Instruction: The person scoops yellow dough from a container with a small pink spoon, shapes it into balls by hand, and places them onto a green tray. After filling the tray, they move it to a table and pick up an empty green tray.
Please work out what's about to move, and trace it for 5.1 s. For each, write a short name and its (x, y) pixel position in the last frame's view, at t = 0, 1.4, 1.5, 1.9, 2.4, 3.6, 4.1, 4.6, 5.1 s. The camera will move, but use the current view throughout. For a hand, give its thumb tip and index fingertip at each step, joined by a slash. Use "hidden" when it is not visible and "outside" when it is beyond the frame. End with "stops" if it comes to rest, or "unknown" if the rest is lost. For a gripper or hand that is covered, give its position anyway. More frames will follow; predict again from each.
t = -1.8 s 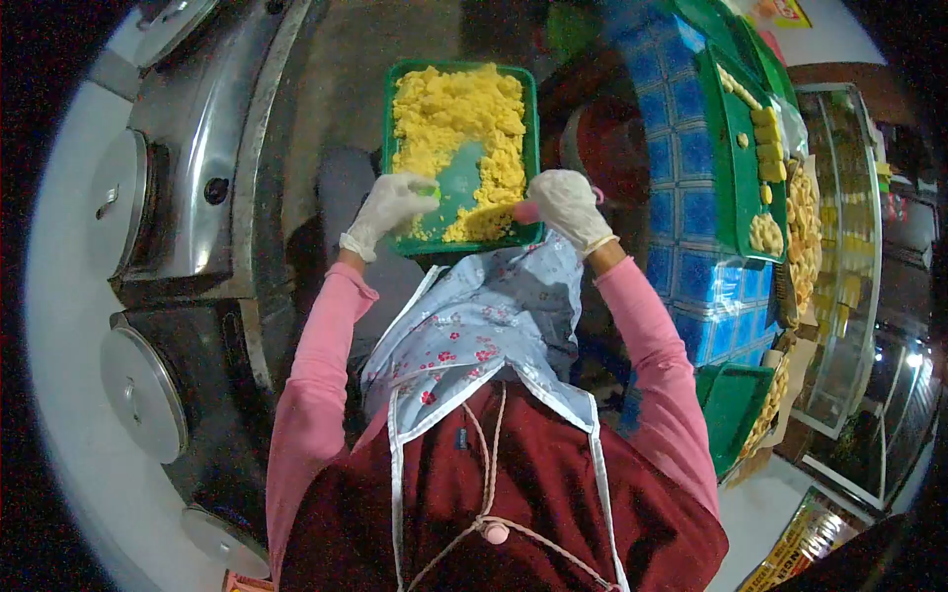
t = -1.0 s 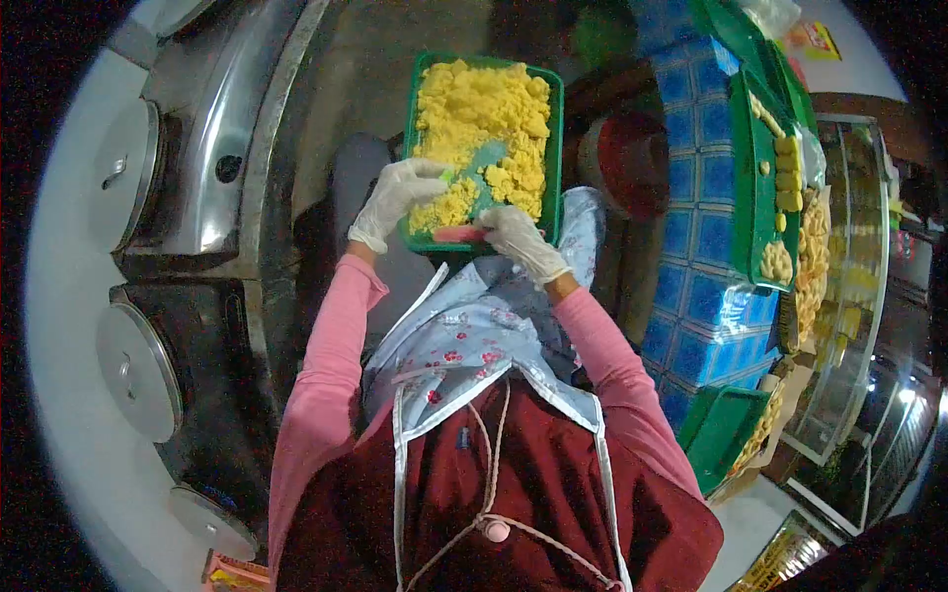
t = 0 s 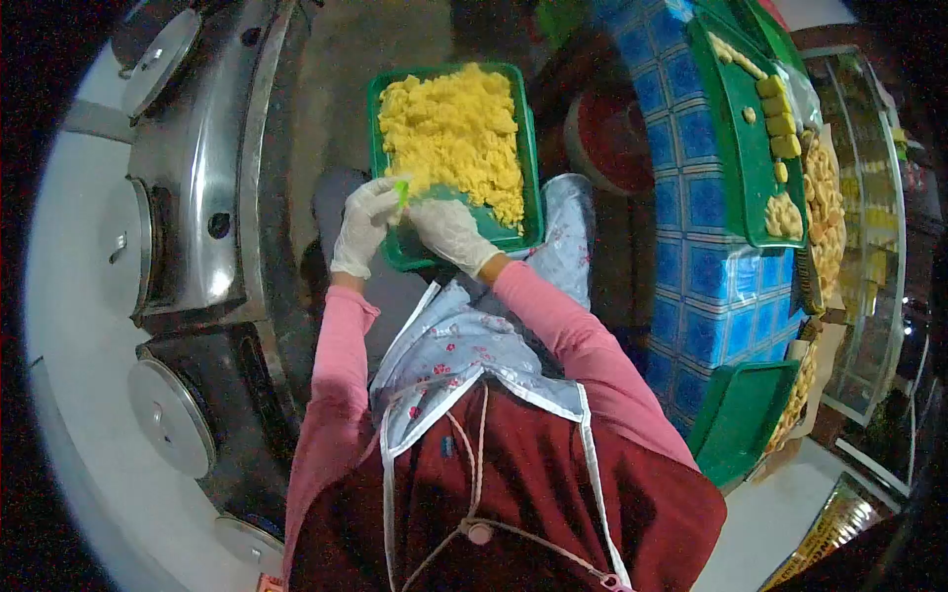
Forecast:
pink plastic spoon: hidden (424, 168) (437, 169) (458, 161) (427, 176) (534, 177) (515, 168) (478, 218) (438, 215)
right hand: (420, 222)/(418, 219) (432, 170)/(426, 162) (444, 173)/(431, 161) (466, 173)/(470, 173) (430, 180)/(436, 183) (506, 211)/(510, 206) (488, 206)/(493, 199) (493, 211)/(489, 208) (446, 214)/(448, 212)

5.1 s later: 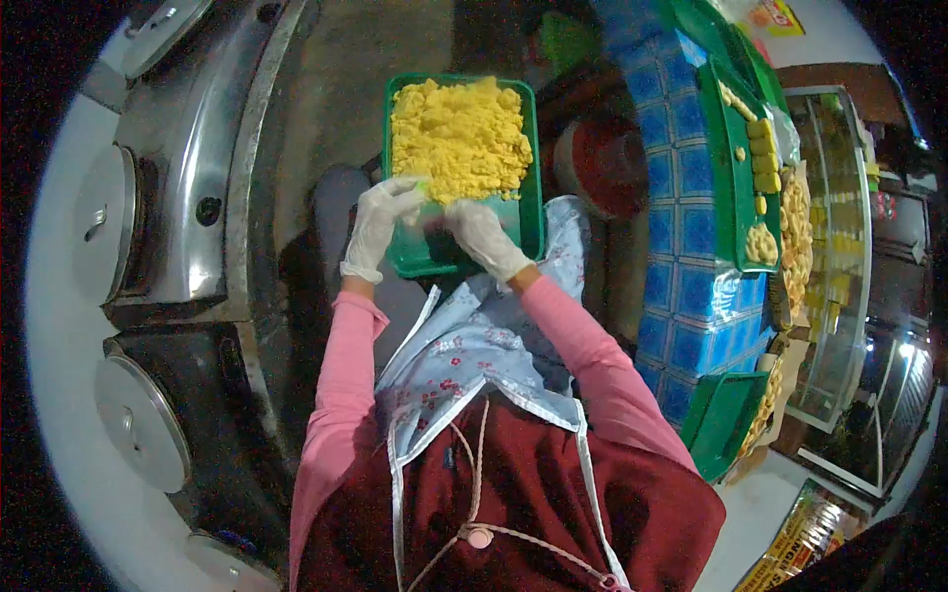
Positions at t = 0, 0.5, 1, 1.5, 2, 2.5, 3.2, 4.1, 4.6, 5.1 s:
pink plastic spoon: (441, 223) (497, 192) (508, 205) (472, 195) (449, 187) (472, 207) (453, 203) (528, 244) (528, 244) (492, 221)
small green ring mold: (422, 186) (436, 212) (444, 202) (452, 194) (454, 193) (456, 192) (443, 202) (459, 205) (440, 219) (448, 210)
molded yellow dough disc: hidden hidden hidden hidden hidden (456, 190) hidden (460, 206) (461, 217) (470, 242)
left hand: (418, 192)/(424, 182) (445, 226)/(439, 200) (461, 206)/(454, 184) (456, 209)/(450, 189) (452, 205)/(438, 173) (458, 204)/(455, 176) (454, 212)/(449, 180) (454, 214)/(451, 202) (447, 224)/(435, 210) (459, 200)/(457, 181)
right hand: (450, 224)/(451, 222) (501, 204)/(509, 203) (514, 216)/(517, 222) (487, 219)/(488, 217) (461, 201)/(456, 176) (482, 219)/(478, 210) (469, 223)/(463, 196) (452, 209)/(472, 206) (459, 217)/(466, 204) (504, 232)/(505, 214)

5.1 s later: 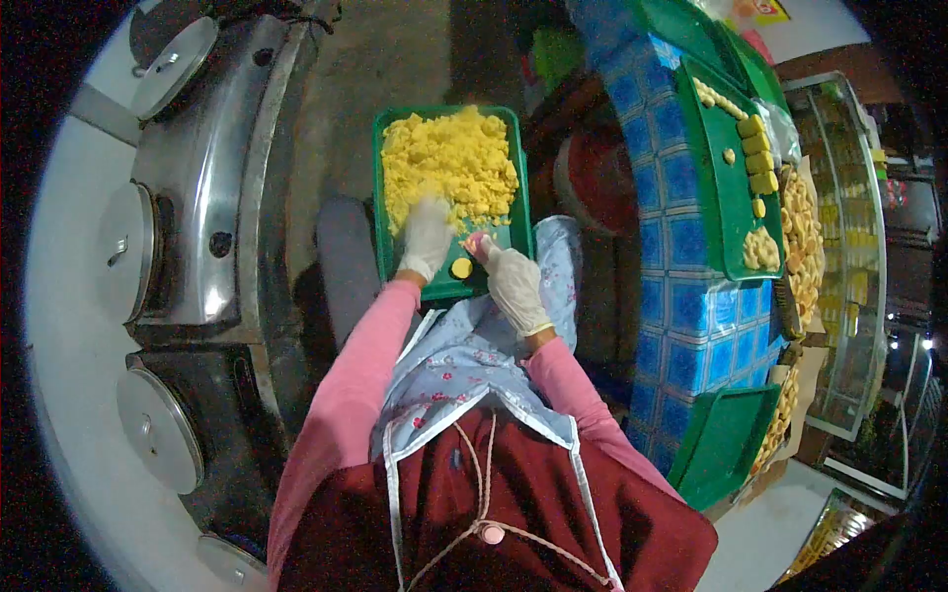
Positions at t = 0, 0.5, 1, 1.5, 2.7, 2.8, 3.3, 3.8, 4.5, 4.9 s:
pink plastic spoon: (480, 247) (435, 224) (472, 237) (476, 233) (457, 223) (447, 221) (460, 230) (441, 221) (479, 240) (519, 256)
small green ring mold: (436, 239) (444, 230) (452, 222) (456, 222) (443, 221) (443, 221) stops
left hand: (449, 228)/(446, 210) (439, 228)/(429, 203) (440, 229)/(441, 212) (450, 215)/(454, 205) (443, 225)/(441, 220) (440, 229)/(441, 219) (453, 230)/(444, 212) (441, 231)/(435, 213) (445, 234)/(445, 217) (441, 239)/(438, 228)
right hand: (491, 257)/(492, 240) (448, 236)/(445, 212) (480, 238)/(481, 232) (488, 237)/(488, 226) (465, 234)/(468, 223) (454, 235)/(455, 219) (463, 239)/(465, 234) (456, 232)/(452, 207) (487, 237)/(486, 232) (445, 230)/(461, 225)

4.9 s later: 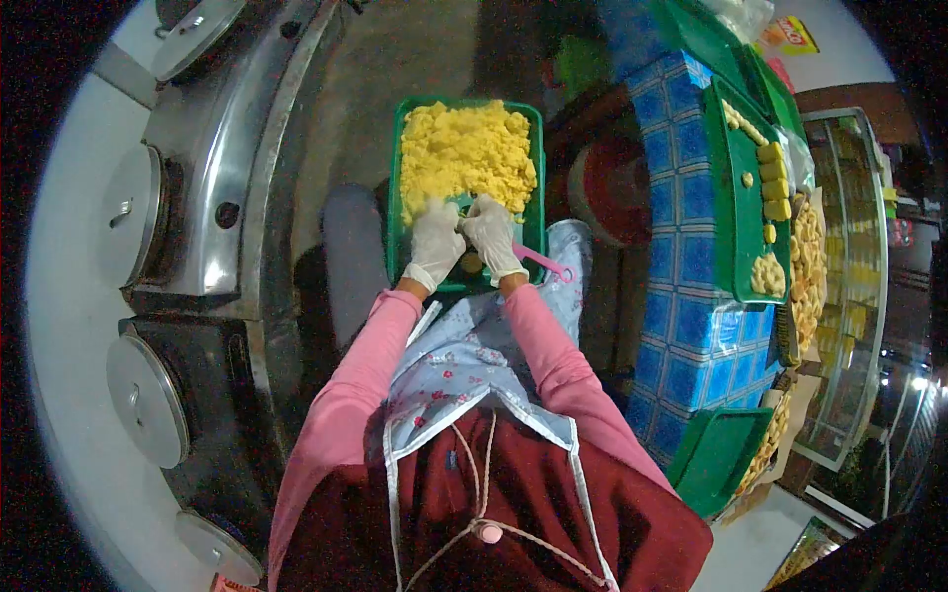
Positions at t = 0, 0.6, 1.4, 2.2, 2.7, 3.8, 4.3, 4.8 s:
pink plastic spoon: (530, 256) (530, 256) (509, 232) (462, 221) (499, 222) (484, 223) (451, 214) (478, 235)
small green ring mold: (462, 219) (440, 252) hidden (453, 215) (459, 213) (459, 214) (464, 214) (470, 213)
left hand: (454, 231)/(452, 220) (444, 263)/(433, 246) (472, 192)/(474, 189) (461, 211)/(453, 195) (466, 225)/(453, 199) (452, 219)/(451, 204) (448, 222)/(449, 198) (470, 224)/(462, 199)
right hand: (459, 222)/(475, 219) (460, 224)/(468, 207) (517, 232)/(511, 232) (476, 229)/(473, 208) (508, 221)/(505, 219) (491, 221)/(492, 217) (459, 220)/(460, 205) (485, 235)/(483, 231)

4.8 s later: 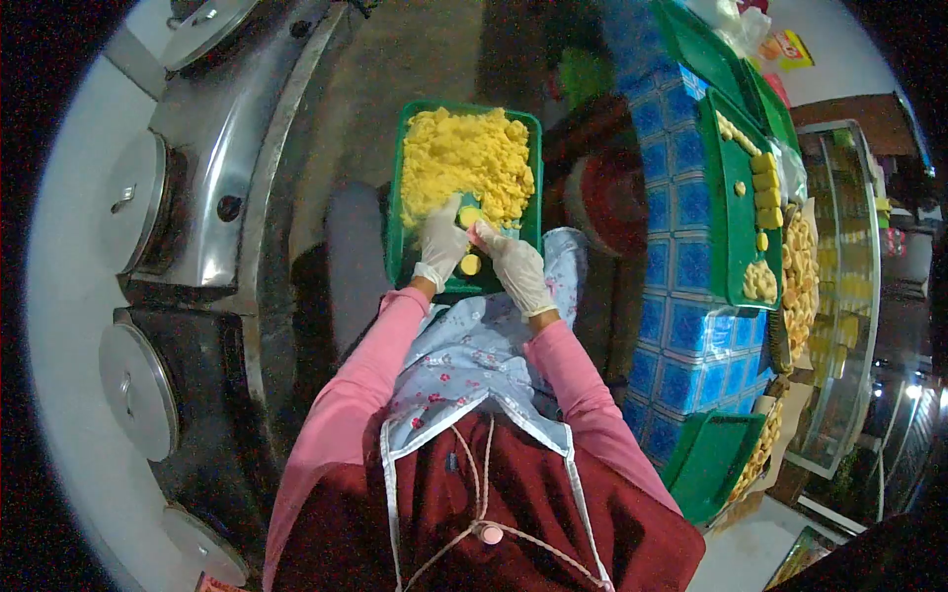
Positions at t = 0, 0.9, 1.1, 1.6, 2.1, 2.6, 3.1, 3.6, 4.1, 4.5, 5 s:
pink plastic spoon: (477, 237) (527, 256) (527, 256) (527, 256) (527, 256) (527, 256) (527, 256) (527, 256) (527, 256) (501, 237) (467, 217)
small green ring mold: (468, 218) (459, 219) (449, 223) (440, 248) (437, 248) (436, 247) (438, 248) (438, 248) (457, 201) (456, 209) (455, 218)
molded yellow dough disc: (470, 265) (470, 265) (470, 265) (468, 264) (469, 247) (777, 234) (769, 241) stops
molded yellow dough disc: (470, 216) (461, 219) (455, 220) (468, 245) (475, 246) (644, 237) (780, 242) stops
left hand: (468, 228)/(461, 203) (450, 231)/(453, 215) (446, 241)/(443, 223) (442, 258)/(432, 240) (443, 253)/(436, 236) (444, 255)/(433, 236) (448, 256)/(436, 233) (446, 257)/(436, 236) (463, 211)/(453, 187) (467, 195)/(465, 177) (455, 231)/(454, 197)
right hand: (484, 237)/(481, 235) (456, 221)/(472, 216) (457, 217)/(470, 211) (468, 247)/(477, 229) (472, 265)/(473, 256) (776, 231)/(790, 200) (769, 239)/(808, 225) (765, 242)/(810, 232) (615, 313)/(622, 274) (515, 250)/(517, 231) (476, 230)/(477, 209)

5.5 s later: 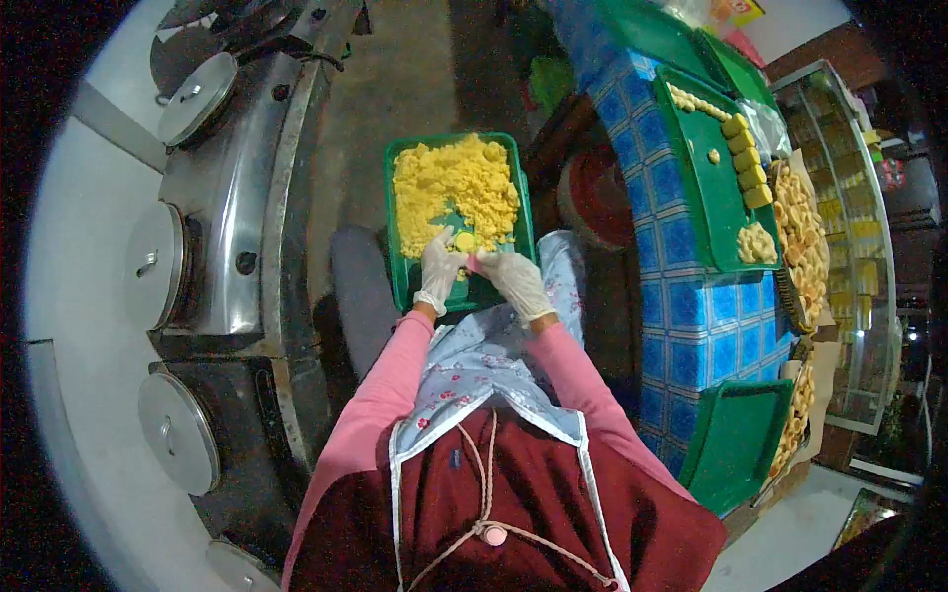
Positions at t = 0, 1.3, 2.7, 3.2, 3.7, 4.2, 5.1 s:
pink plastic spoon: (476, 263) (460, 245) (471, 248) (449, 243) (447, 254) (490, 264) (518, 265)
small green ring mold: (464, 243) (451, 244) (456, 246) (443, 247) (450, 248) (457, 250) (432, 277)
molded yellow dough disc: (464, 241) hidden (456, 246) (457, 247) (458, 248) (459, 249) (442, 257)
left hand: (460, 252)/(450, 225) (453, 245)/(445, 224) (458, 255)/(451, 235) (454, 260)/(450, 237) (447, 258)/(439, 235) (457, 260)/(455, 233) (431, 289)/(425, 274)
right hand: (479, 262)/(491, 262) (471, 250)/(469, 242) (485, 260)/(474, 238) (459, 251)/(457, 235) (456, 253)/(460, 246) (497, 258)/(494, 251) (445, 261)/(439, 242)

